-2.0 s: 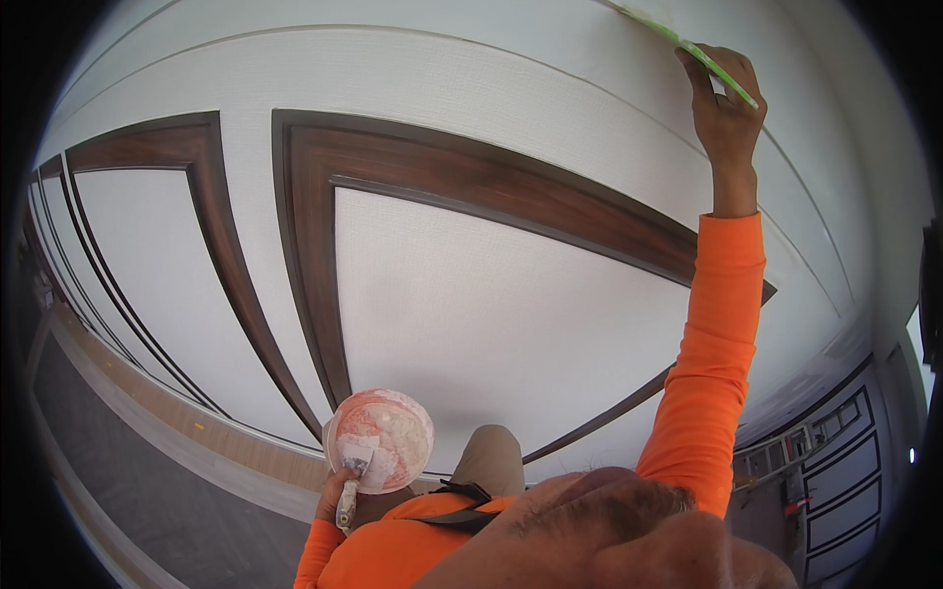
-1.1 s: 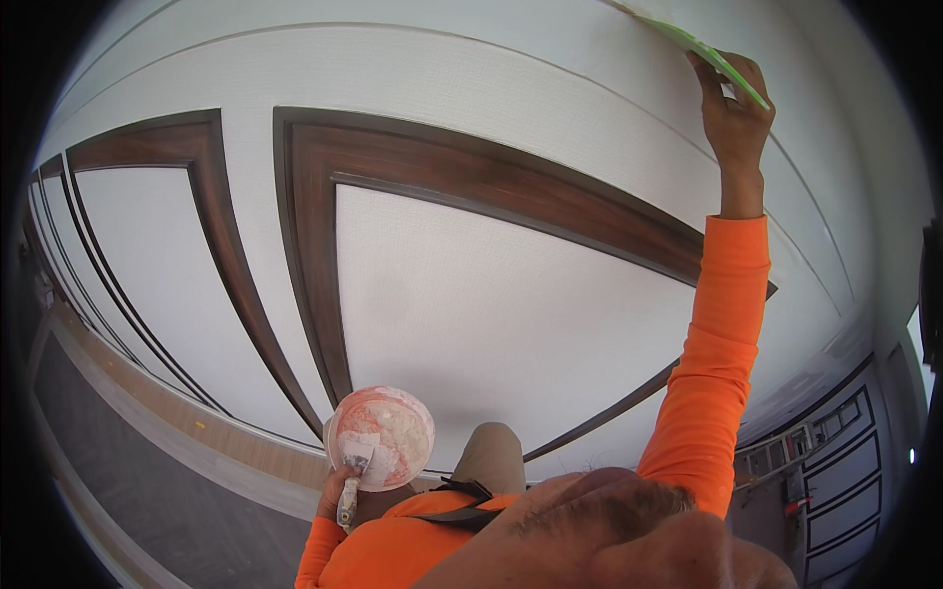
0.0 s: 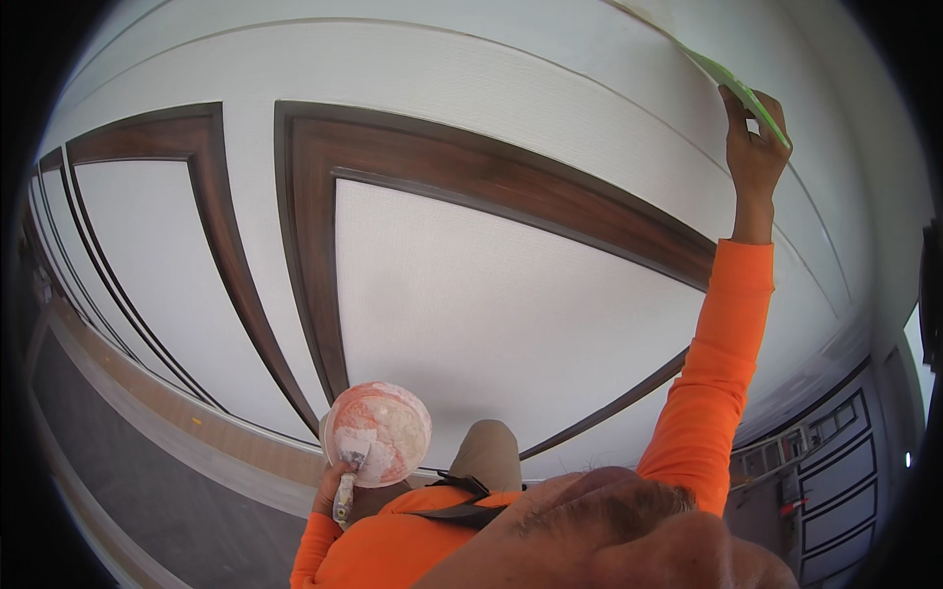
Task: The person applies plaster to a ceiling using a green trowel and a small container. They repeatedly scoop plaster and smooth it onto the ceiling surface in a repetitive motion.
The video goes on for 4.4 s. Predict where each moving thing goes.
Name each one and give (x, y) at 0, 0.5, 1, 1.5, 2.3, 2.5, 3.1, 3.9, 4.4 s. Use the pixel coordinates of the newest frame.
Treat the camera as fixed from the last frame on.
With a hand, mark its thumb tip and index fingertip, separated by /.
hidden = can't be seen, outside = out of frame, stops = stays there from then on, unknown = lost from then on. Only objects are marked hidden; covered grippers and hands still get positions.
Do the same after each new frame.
green plastic scraper: (734, 87) (710, 58) (695, 45) (701, 46) (721, 63) (726, 68) (713, 65) (694, 47) (701, 51)
right hand: (727, 90)/(730, 84) (697, 64)/(703, 54) (684, 54)/(694, 48) (689, 59)/(696, 48) (707, 73)/(717, 59) (713, 77)/(720, 64) (697, 75)/(706, 67) (676, 59)/(686, 52) (687, 62)/(696, 54)

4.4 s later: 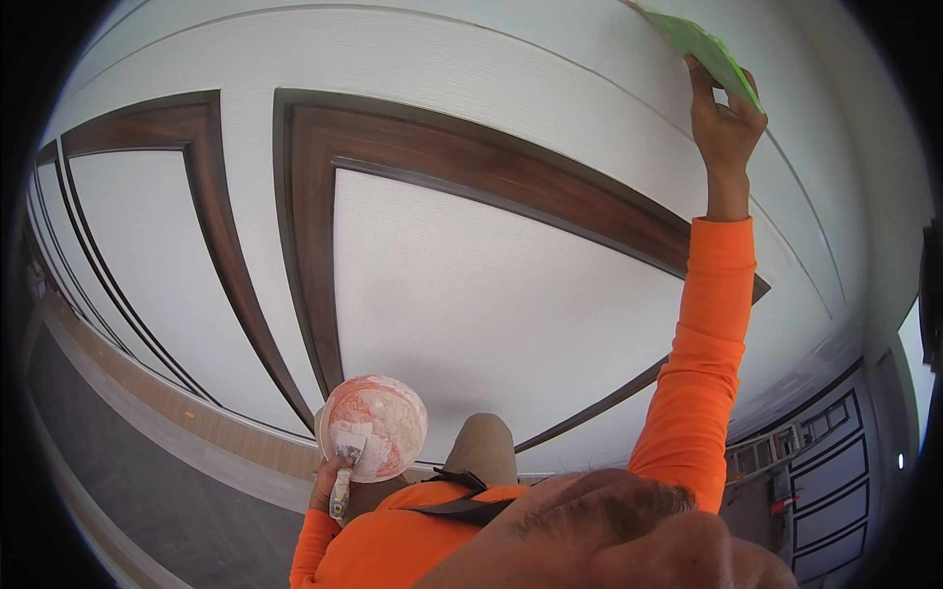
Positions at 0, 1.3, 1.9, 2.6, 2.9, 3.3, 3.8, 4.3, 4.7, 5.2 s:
green plastic scraper: (707, 52) (722, 68) (716, 55) (734, 76) (739, 83) (721, 66) (727, 66) (759, 156) (484, 367) (450, 413)
right hand: (693, 62)/(702, 54) (704, 75)/(714, 66) (697, 67)/(706, 55) (716, 82)/(726, 70) (720, 89)/(730, 79) (704, 75)/(713, 64) (709, 76)/(716, 64) (736, 152)/(754, 145) (474, 379)/(475, 373) (447, 427)/(443, 427)

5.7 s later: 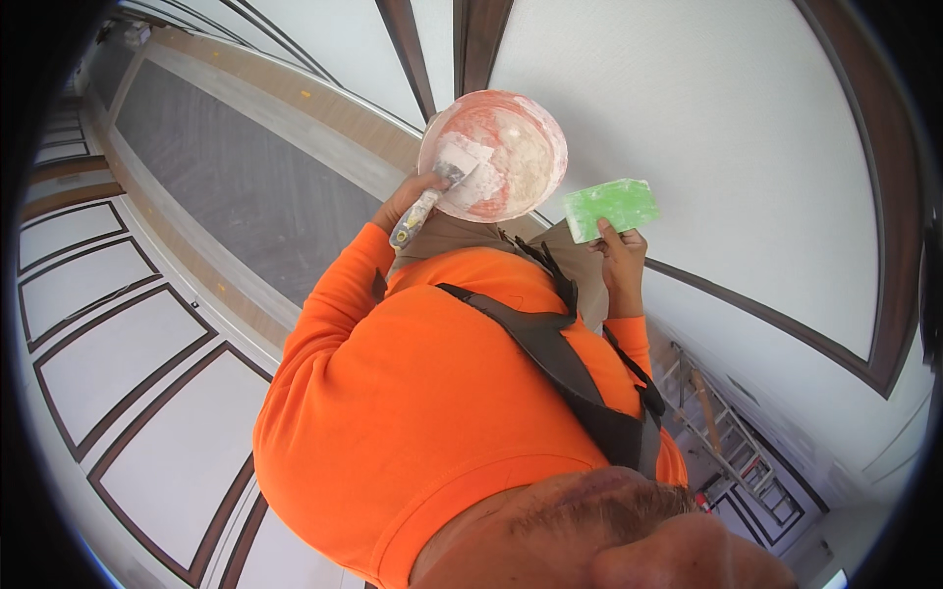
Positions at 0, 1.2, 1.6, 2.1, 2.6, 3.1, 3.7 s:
green plastic scraper: (610, 209) (892, 345) hidden hidden hidden hidden (842, 206)
metal putty knife: (433, 193) (435, 184) (438, 177) (438, 187) (441, 189) (435, 172) (423, 173)
left hand: (440, 182)/(451, 179) (442, 171)/(453, 168) (445, 170)/(457, 163) (444, 173)/(455, 170) (450, 175)/(454, 177) (440, 169)/(451, 164) (434, 165)/(451, 158)
right hand: (602, 219)/(600, 217) (872, 276)/(883, 283) unknown

